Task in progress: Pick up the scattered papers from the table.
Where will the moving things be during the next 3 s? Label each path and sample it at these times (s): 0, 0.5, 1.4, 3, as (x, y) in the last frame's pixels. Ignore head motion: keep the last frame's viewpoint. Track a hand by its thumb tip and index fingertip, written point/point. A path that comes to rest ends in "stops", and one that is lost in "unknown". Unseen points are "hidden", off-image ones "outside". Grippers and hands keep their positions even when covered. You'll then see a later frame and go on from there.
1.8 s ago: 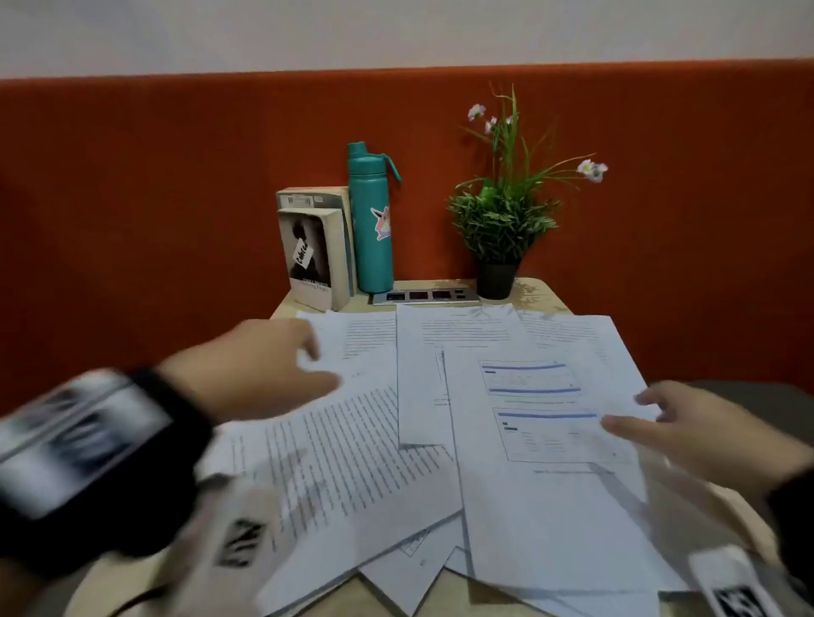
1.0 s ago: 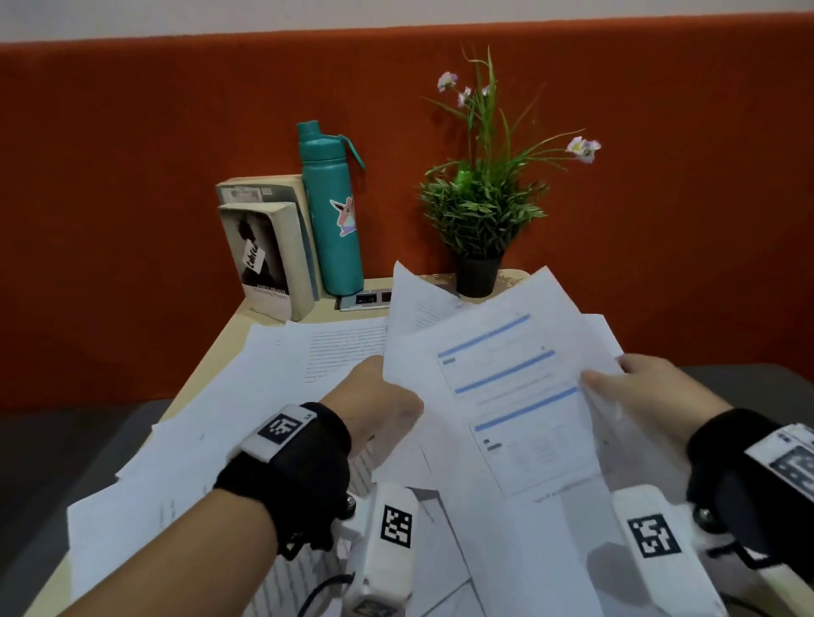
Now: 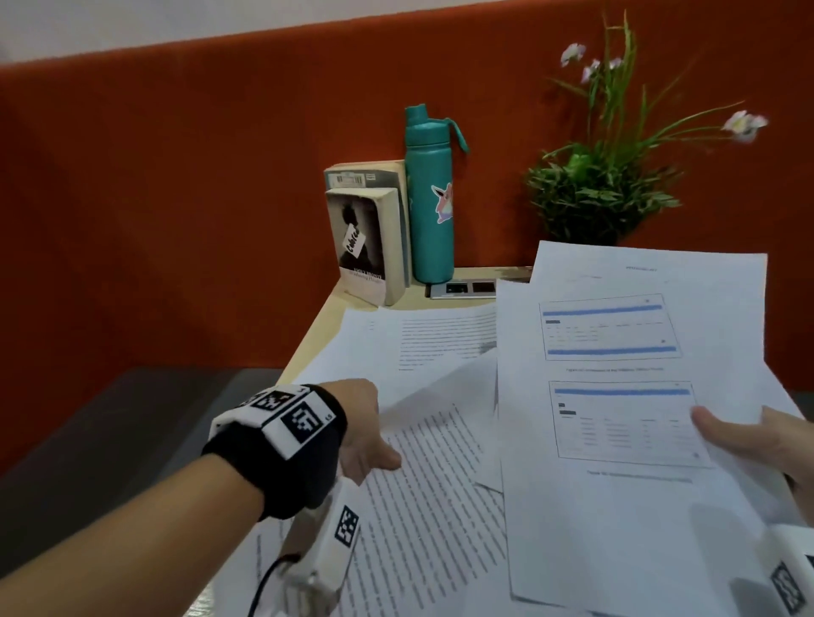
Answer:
stack of white printed papers: (630, 426) (626, 426) (597, 361) (558, 419)
left hand: (402, 462)/(366, 434) (390, 437)/(376, 383) (331, 260)/(342, 257) (362, 406)/(349, 409)
right hand: (713, 453)/(657, 414) (680, 416)/(656, 407) (650, 339)/(627, 322) (596, 421)/(593, 393)

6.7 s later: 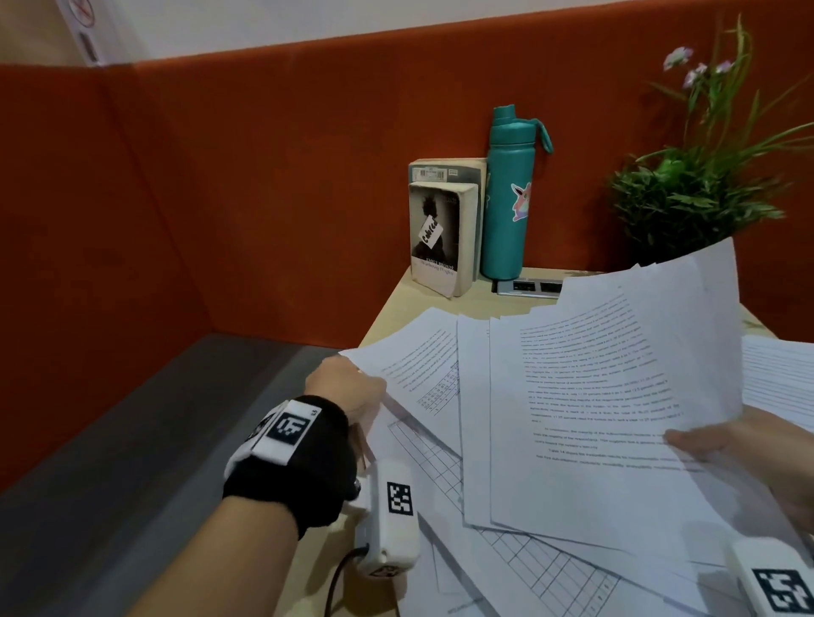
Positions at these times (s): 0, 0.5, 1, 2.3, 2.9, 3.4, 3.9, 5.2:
stack of white printed papers: hidden hidden (609, 410) (600, 393) hidden hidden hidden (525, 382)
left hand: (377, 383)/(373, 384) (437, 409)/(438, 396) (399, 328)/(401, 324) (492, 365)/(488, 364) unknown

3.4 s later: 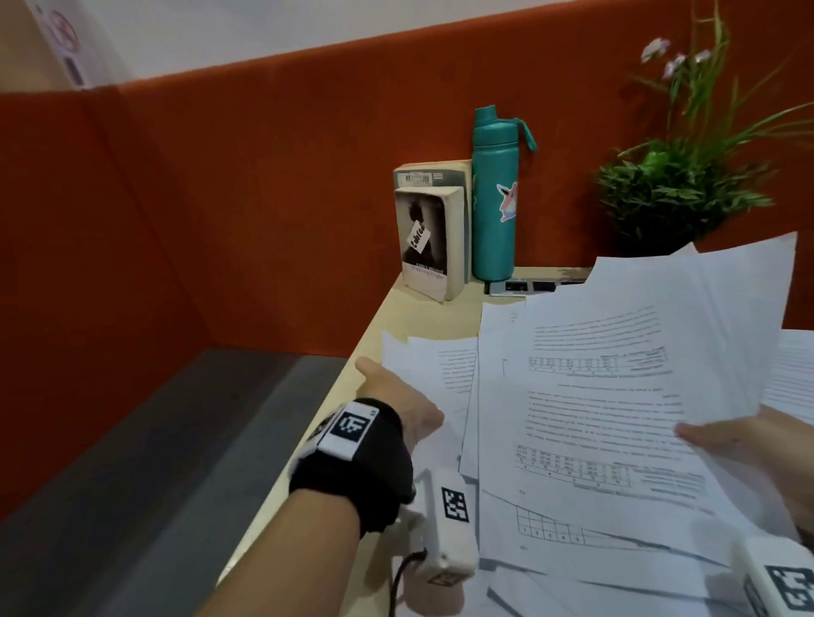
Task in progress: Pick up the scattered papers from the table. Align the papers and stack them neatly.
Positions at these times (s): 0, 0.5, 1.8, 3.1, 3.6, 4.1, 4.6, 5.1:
stack of white printed papers: hidden hidden (513, 385) (417, 401) (416, 404) (415, 407) (414, 410) (427, 419)

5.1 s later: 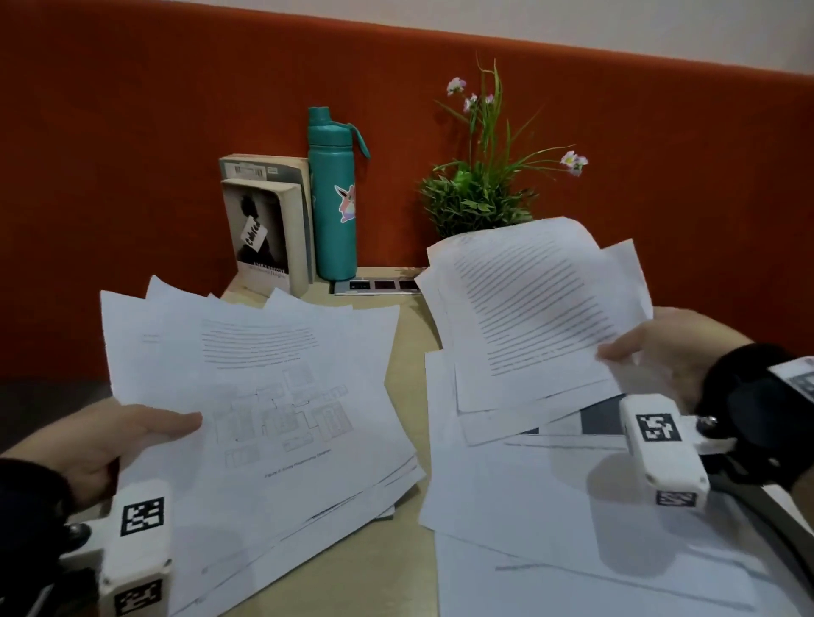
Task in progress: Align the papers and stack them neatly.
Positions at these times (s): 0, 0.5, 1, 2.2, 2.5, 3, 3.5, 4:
stack of white printed papers: (267, 426) (274, 405) (347, 344) (313, 186) (319, 110) (335, 227) (334, 228) (337, 242)
left hand: (199, 426)/(209, 415) (207, 422)/(226, 404) (240, 363)/(246, 350) (245, 231)/(214, 192) (247, 172)/(208, 113) (258, 190)/(235, 154) (248, 201)/(236, 152) (277, 220)/(261, 180)
right hand: (606, 360)/(593, 339) (612, 275)/(607, 251) (447, 320)/(432, 293) (399, 201)/(407, 177) (417, 136)/(428, 95) (403, 137)/(413, 129) (515, 63)/(448, 123) (547, 94)/(458, 135)

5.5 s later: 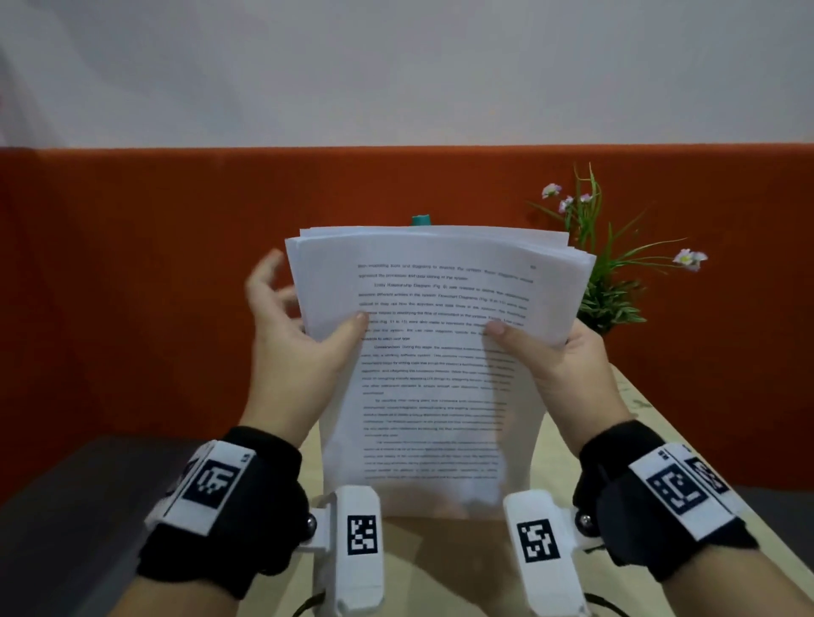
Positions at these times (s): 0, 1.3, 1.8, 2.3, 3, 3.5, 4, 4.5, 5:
stack of white printed papers: (432, 369) (438, 359) (440, 393) (437, 393) (463, 343) (461, 369) (461, 366) (467, 377) (471, 392)
left hand: (363, 309)/(288, 251) (332, 317)/(333, 320) (350, 362)/(331, 345) (347, 369)/(346, 352) (381, 319)/(381, 305) (393, 329)/(372, 309) (386, 302)/(360, 282) (521, 277)/(478, 187) (560, 313)/(560, 242)
right hand: (494, 327)/(497, 302) (536, 334)/(539, 321) (542, 353)/(551, 339) (534, 343)/(596, 302) (532, 327)/(533, 312) (532, 323)/(541, 305) (531, 325)/(516, 301) (518, 327)/(509, 304) (521, 319)/(511, 310)

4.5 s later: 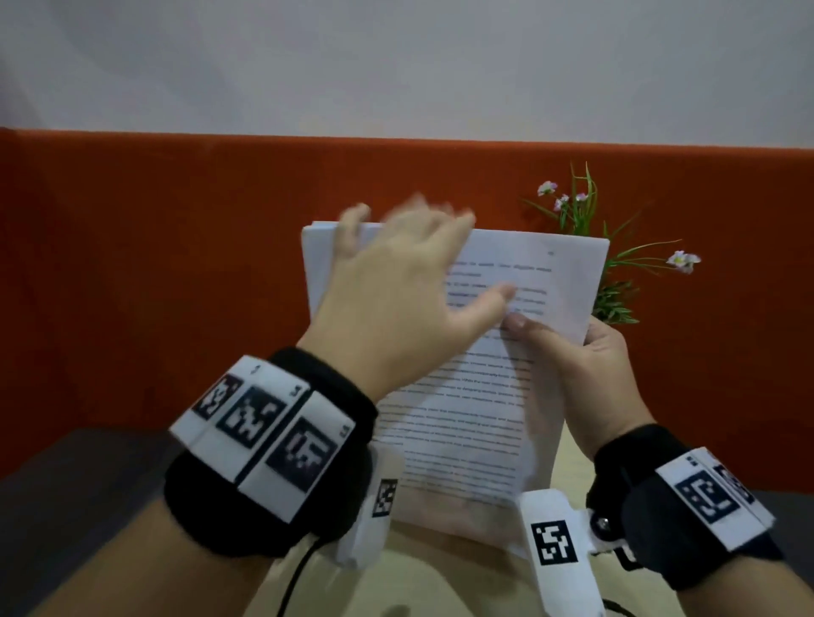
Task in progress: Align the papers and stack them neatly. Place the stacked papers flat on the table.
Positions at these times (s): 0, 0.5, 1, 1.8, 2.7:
stack of white printed papers: (458, 375) (462, 391) (434, 354) (429, 400) (381, 481)
left hand: (516, 274)/(473, 179) (554, 311)/(556, 239) (333, 270)/(340, 260) (326, 428)/(324, 399) (265, 490)/(279, 468)
right hand: (511, 325)/(503, 302) (514, 317)/(504, 307) (554, 352)/(560, 329) (530, 429)/(524, 406) (485, 503)/(502, 471)

